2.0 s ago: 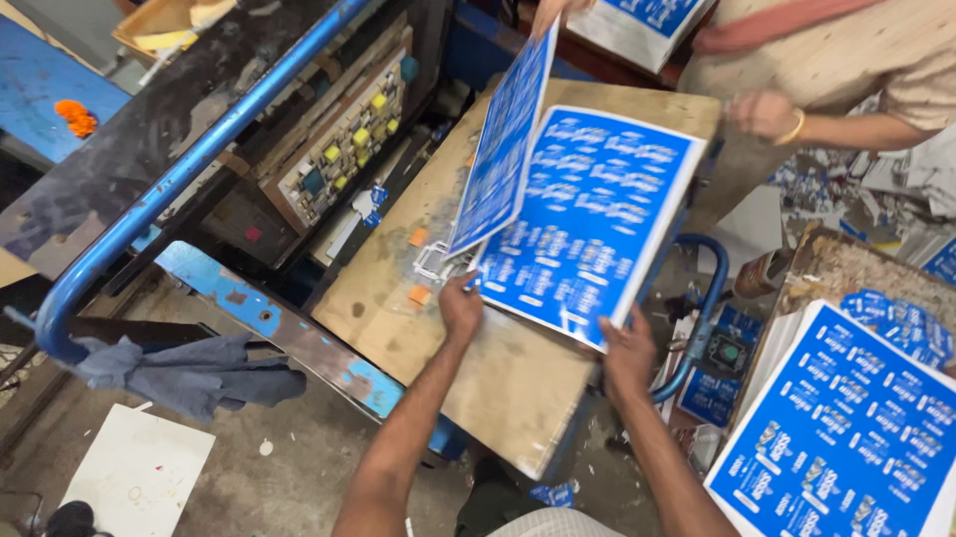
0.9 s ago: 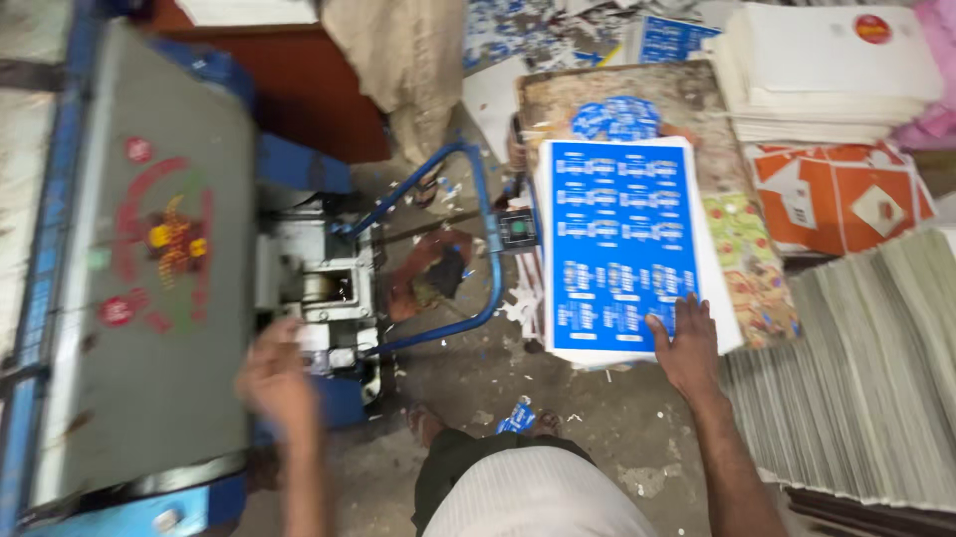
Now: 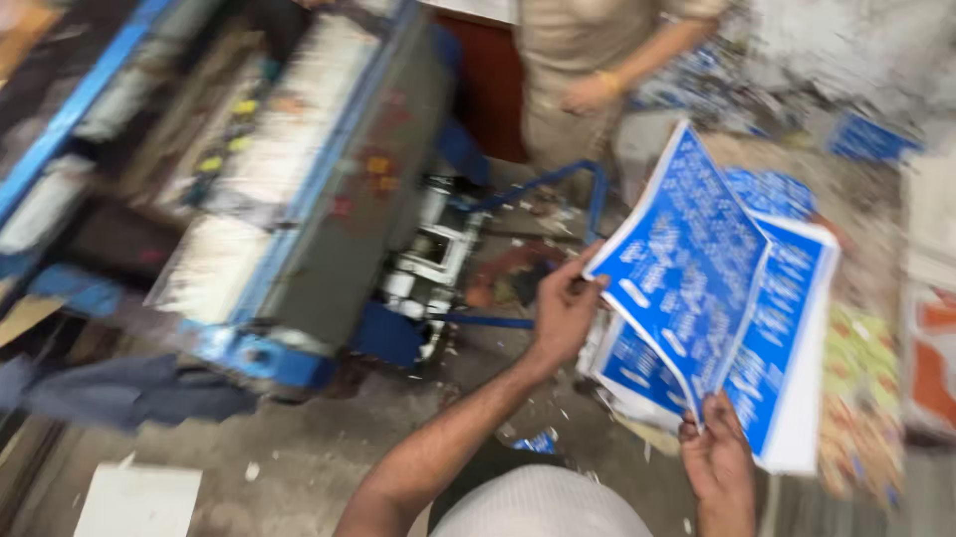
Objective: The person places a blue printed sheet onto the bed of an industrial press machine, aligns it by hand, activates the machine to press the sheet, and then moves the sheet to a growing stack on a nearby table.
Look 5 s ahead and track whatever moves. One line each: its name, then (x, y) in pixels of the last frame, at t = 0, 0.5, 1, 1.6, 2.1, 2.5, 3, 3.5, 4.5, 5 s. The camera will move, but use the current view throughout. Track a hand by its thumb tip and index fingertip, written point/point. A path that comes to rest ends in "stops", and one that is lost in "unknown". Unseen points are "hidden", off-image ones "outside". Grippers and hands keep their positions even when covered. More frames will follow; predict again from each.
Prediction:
blue printed sheet: (690, 272) (445, 152) (387, 174) (387, 174) (387, 174) (387, 174) (387, 174) hidden hidden hidden
blue printed sheet: (769, 328) (769, 328) (769, 328) (719, 317) (710, 313) (685, 262) (435, 169) (361, 160) stops
blue printed sheet: hidden hidden hidden hidden hidden (742, 326) (742, 326) (742, 326) (692, 308) (671, 247)
left hand: (606, 280)/(602, 242) (373, 238)/(369, 221) (329, 263)/(326, 260) (429, 293)/(429, 285) (613, 370)/(601, 345) (605, 287)/(602, 256) (370, 251)/(367, 235) (298, 253)/(298, 249) (602, 364)/(603, 356) (589, 259)/(590, 234)
right hand: (711, 401)/(713, 379) (474, 234)/(490, 213) (408, 244)/(422, 231) (701, 380)/(744, 376) (680, 420)/(713, 410) (711, 385)/(712, 360) (466, 238)/(481, 217) (385, 226)/(396, 214) (622, 373)/(611, 338) (693, 372)/(689, 352)

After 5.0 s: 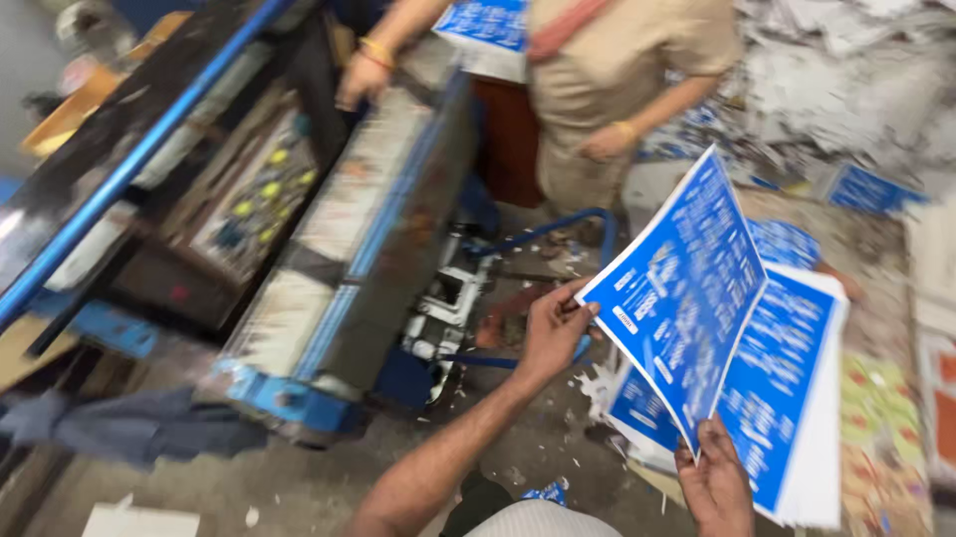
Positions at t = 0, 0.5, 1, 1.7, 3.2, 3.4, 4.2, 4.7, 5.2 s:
blue printed sheet: (684, 295) (448, 222) (370, 195) (370, 195) (370, 195) hidden hidden hidden hidden
blue printed sheet: (765, 380) (765, 380) (765, 380) (704, 360) (452, 234) (432, 236) hidden hidden (367, 226)
blue printed sheet: hidden hidden hidden hidden (572, 275) (572, 275) (719, 359) (738, 357) (544, 198)
left hand: (594, 307)/(595, 281) (381, 292)/(380, 278) (318, 278)/(320, 271) (583, 396)/(577, 373) (368, 289)/(368, 278) (350, 285)/(351, 282) (550, 367)/(545, 342) (632, 358)/(629, 337) (462, 279)/(449, 251)
right hand: (709, 427)/(706, 406) (472, 282)/(490, 263) (408, 268)/(417, 251) (697, 475)/(742, 467) (457, 278)/(474, 259) (419, 270)/(432, 257) (692, 469)/(738, 457) (731, 474)/(760, 468) (607, 314)/(618, 294)

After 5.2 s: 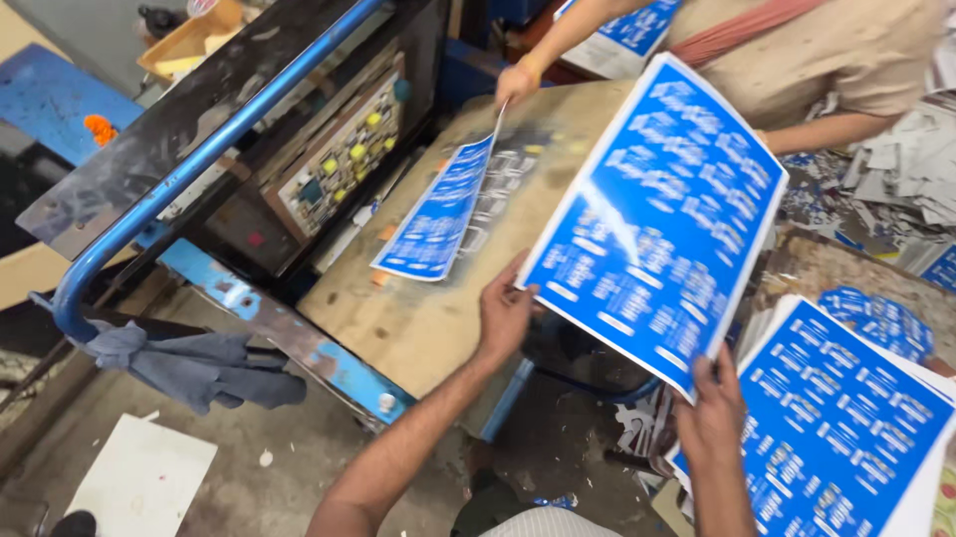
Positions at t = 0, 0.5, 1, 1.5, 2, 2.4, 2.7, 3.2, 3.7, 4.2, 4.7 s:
blue printed sheet: (662, 224) (493, 211) hidden hidden hidden (436, 218) (436, 218) hidden hidden hidden hidden
blue printed sheet: (814, 425) (814, 425) (814, 425) (790, 423) (799, 425) (728, 268) (534, 222) (480, 198) hidden hidden hidden
blue printed sheet: hidden hidden hidden hidden hidden (809, 438) (809, 438) (809, 438) (784, 423) (793, 424) (771, 310)
left hand: (536, 291)/(527, 257) (409, 270)/(410, 259) (328, 209)/(331, 199) (633, 419)/(628, 397) (700, 416)/(698, 392) (586, 316)/(591, 287) (445, 277)/(447, 262) (388, 264)/(386, 260) (474, 285)/(475, 284) (670, 448)/(663, 419) (655, 348)/(666, 323)
right hand: (695, 366)/(709, 343) (507, 287)/(524, 272) (549, 348)/(545, 321) (742, 529)/(793, 531) outside (740, 419)/(747, 395) (553, 297)/(572, 280) (498, 278)/(506, 263) (737, 485)/(785, 490) (729, 530)/(766, 528) (755, 470)/(756, 442)

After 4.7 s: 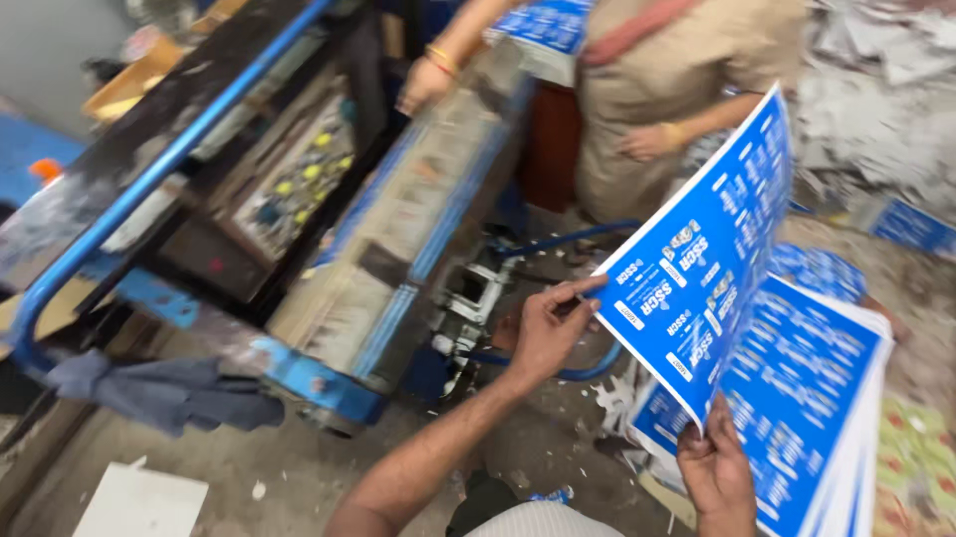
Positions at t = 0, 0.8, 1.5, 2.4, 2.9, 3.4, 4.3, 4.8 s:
blue printed sheet: (705, 261) (454, 225) hidden hidden (459, 81) hidden hidden hidden
blue printed sheet: (792, 403) (792, 403) (738, 384) (689, 276) (474, 228) (409, 210) hidden hidden
blue printed sheet: hidden hidden hidden (758, 395) (758, 395) (758, 395) (668, 339) (664, 321)
left hand: (596, 307)/(603, 282) (375, 286)/(376, 280) (455, 309)/(462, 304) (604, 316)/(602, 279) (389, 283)/(390, 270) (389, 270)/(389, 265) (575, 391)/(575, 365) (576, 331)/(573, 297)
right hand: (715, 416)/(714, 390) (458, 287)/(473, 275) (727, 462)/(776, 462) (725, 433)/(724, 403) (482, 283)/(499, 265) (437, 286)/(438, 266) (617, 443)/(655, 434) (686, 444)/(687, 421)

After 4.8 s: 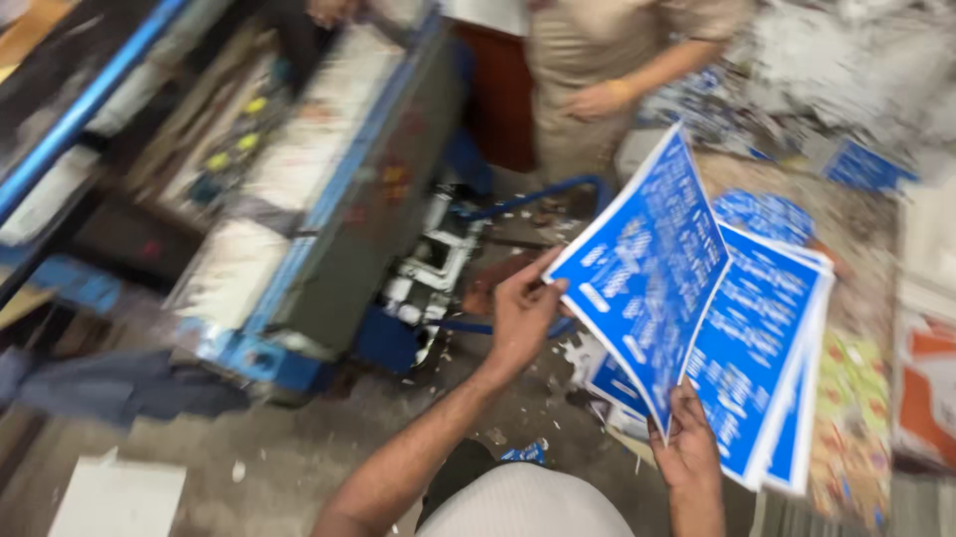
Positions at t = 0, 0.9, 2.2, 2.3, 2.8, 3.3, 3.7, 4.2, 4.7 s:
blue printed sheet: (654, 276) (401, 191) hidden hidden (336, 173) hidden hidden hidden hidden
blue printed sheet: (747, 343) (747, 343) (689, 311) (691, 304) (509, 147) (401, 194) (307, 154) stops
blue printed sheet: hidden hidden hidden hidden (718, 323) (718, 323) (718, 323) (687, 306) (697, 304)
left hand: (564, 283)/(560, 249) (321, 260)/(320, 253) (613, 334)/(608, 312) (614, 310)/(611, 285) (405, 237)/(398, 214) (329, 258)/(328, 249) (217, 205)/(218, 197) (560, 346)/(553, 330) (621, 321)/(618, 297)
right hand: (678, 396)/(679, 375) (404, 233)/(417, 222) (702, 425)/(741, 423) (708, 424)/(734, 421) (533, 261)/(546, 244) (407, 254)/(420, 238) (467, 281)/(470, 255) (658, 409)/(692, 399) (706, 418)/(739, 412)

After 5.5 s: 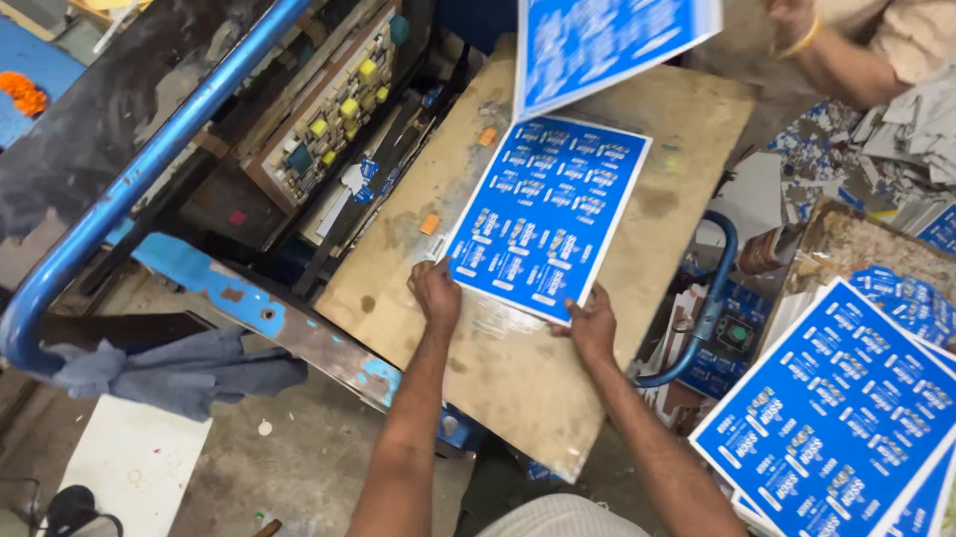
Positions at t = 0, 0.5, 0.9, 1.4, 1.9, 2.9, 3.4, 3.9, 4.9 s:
blue printed sheet: (548, 216) (497, 190) hidden hidden hidden hidden hidden hidden hidden
blue printed sheet: (829, 418) (829, 418) (858, 416) outside (940, 435) (521, 201) stops
blue printed sheet: hidden hidden hidden hidden (883, 458) (883, 458) (812, 413) (834, 425) (551, 215)
left hand: (448, 275)/(449, 259) (380, 247)/(381, 238) (480, 276)/(480, 273) (747, 479)/(750, 445) (796, 438)/(795, 390) (401, 258)/(402, 249) (513, 310)/(510, 300) (721, 456)/(722, 423) (451, 270)/(450, 253)
right hand: (569, 303)/(592, 279) (537, 314)/(538, 293) (771, 459)/(807, 454) outside outside/(836, 506) (550, 293)/(557, 271) (781, 495)/(821, 495) outside (570, 291)/(589, 270)

